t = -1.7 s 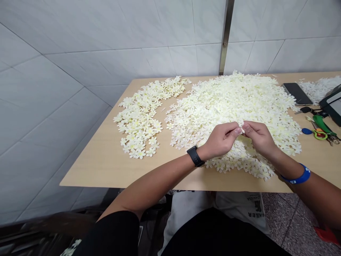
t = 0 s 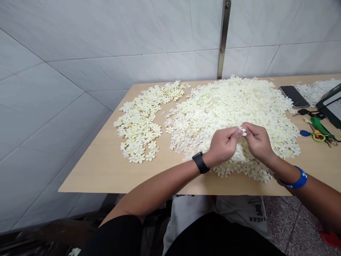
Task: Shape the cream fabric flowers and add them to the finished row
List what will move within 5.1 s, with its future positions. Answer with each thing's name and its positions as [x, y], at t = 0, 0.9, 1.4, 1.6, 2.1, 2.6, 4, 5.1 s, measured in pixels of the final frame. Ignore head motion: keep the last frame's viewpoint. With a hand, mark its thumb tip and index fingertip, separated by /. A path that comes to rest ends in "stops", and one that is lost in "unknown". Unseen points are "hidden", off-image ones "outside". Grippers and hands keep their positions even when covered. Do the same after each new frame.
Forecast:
small stack of cream fabric flowers: [243, 132] [237, 130] [240, 122] [240, 122] [237, 127] [237, 127] [239, 127] [236, 128]
left hand: [243, 127]/[231, 141] [241, 123]/[229, 137] [237, 123]/[240, 124] [238, 126]/[239, 125] [234, 127]/[234, 129] [231, 124]/[230, 126] [234, 128]/[234, 128] [231, 127]/[233, 130]
right hand: [239, 128]/[244, 141] [239, 126]/[244, 140] [240, 123]/[238, 134] [238, 124]/[245, 126] [235, 131]/[238, 130] [237, 129]/[240, 128] [243, 124]/[243, 128] [236, 131]/[238, 130]

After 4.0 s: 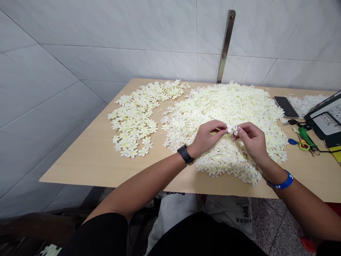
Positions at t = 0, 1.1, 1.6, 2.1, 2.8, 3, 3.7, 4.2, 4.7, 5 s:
left hand: [228, 131]/[228, 131] [226, 129]/[227, 133] [224, 127]/[225, 125] [227, 131]/[227, 133] [229, 130]/[230, 132] [229, 130]/[228, 132] [230, 131]/[229, 132] [228, 130]/[228, 133] [223, 124]/[223, 122] [229, 130]/[228, 131]
right hand: [237, 128]/[237, 131] [230, 134]/[231, 134] [233, 132]/[234, 132] [229, 135]/[232, 133] [228, 136]/[232, 134] [229, 136]/[232, 134] [228, 136]/[232, 134] [228, 136]/[233, 134] [230, 133]/[234, 133] [227, 137]/[232, 135]

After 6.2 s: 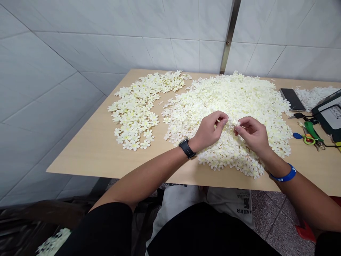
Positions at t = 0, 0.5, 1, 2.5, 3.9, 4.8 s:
left hand: [228, 119]/[228, 123] [233, 123]/[233, 120] [231, 124]/[233, 125] [236, 125]/[234, 128] [230, 127]/[241, 117] [231, 124]/[235, 124]

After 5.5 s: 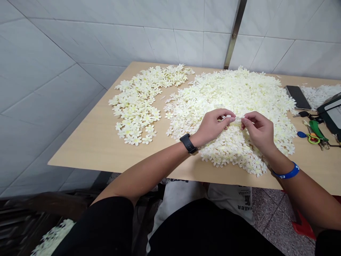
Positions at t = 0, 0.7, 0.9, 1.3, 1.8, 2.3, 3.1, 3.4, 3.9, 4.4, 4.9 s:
small stack of cream fabric flowers: [239, 119] [251, 117] [237, 122] [267, 115] [236, 122] [236, 122] [245, 117] [246, 116] [237, 121] [249, 115] [244, 122]
left hand: [235, 118]/[235, 119] [235, 118]/[233, 120] [239, 122]/[233, 124] [230, 116]/[235, 113] [237, 124]/[235, 124] [233, 124]/[242, 118] [238, 120]/[236, 120] [235, 116]/[227, 122] [233, 121]/[237, 123] [235, 117]/[237, 115] [236, 118]/[228, 123]
right hand: [242, 119]/[242, 122] [251, 113]/[253, 120] [238, 124]/[237, 127] [254, 112]/[264, 107] [238, 123]/[236, 122] [237, 124]/[236, 126] [243, 119]/[244, 121] [244, 118]/[246, 120] [237, 124]/[238, 123] [248, 117]/[247, 117] [246, 122]/[241, 121]

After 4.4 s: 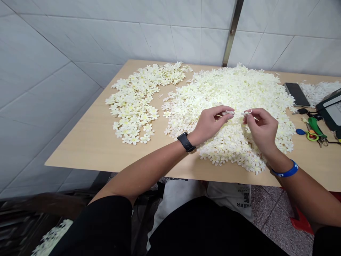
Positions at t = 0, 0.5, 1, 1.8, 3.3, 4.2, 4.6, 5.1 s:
small stack of cream fabric flowers: [247, 113] [242, 120] [244, 117] [238, 120] hidden hidden hidden hidden
left hand: [233, 115]/[235, 113] [234, 116]/[226, 121] [230, 113]/[231, 113] [235, 117]/[235, 121] [224, 106]/[227, 107] [216, 112]/[222, 105] [230, 124]/[223, 106] [224, 117]/[223, 116]
right hand: [247, 115]/[245, 115] [244, 120]/[240, 119] [241, 117]/[244, 122] [238, 119]/[236, 124] [240, 115]/[244, 102] [248, 117]/[239, 110] [226, 129]/[231, 107] [238, 126]/[231, 115]

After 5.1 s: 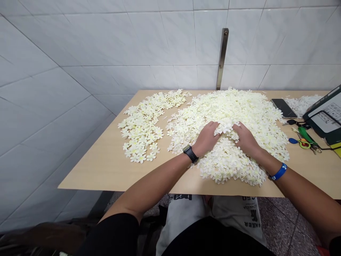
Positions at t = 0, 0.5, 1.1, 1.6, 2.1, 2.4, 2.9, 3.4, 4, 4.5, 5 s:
left hand: [221, 132]/[220, 131] [221, 130]/[219, 118] [220, 130]/[218, 128] [225, 121]/[216, 103] [156, 119]/[152, 114] [153, 122]/[152, 118] [157, 124]/[156, 122] [156, 120]/[157, 120] [152, 115]/[150, 114] [157, 104]/[159, 96] [220, 107]/[219, 115]
right hand: [235, 139]/[228, 129] [228, 135]/[229, 120] [235, 138]/[229, 129] [232, 132]/[238, 109] [233, 135]/[229, 118] [229, 140]/[224, 126] [227, 145]/[221, 135] [227, 140]/[222, 124] [234, 132]/[228, 128] [242, 126]/[235, 126] [245, 124]/[237, 125]

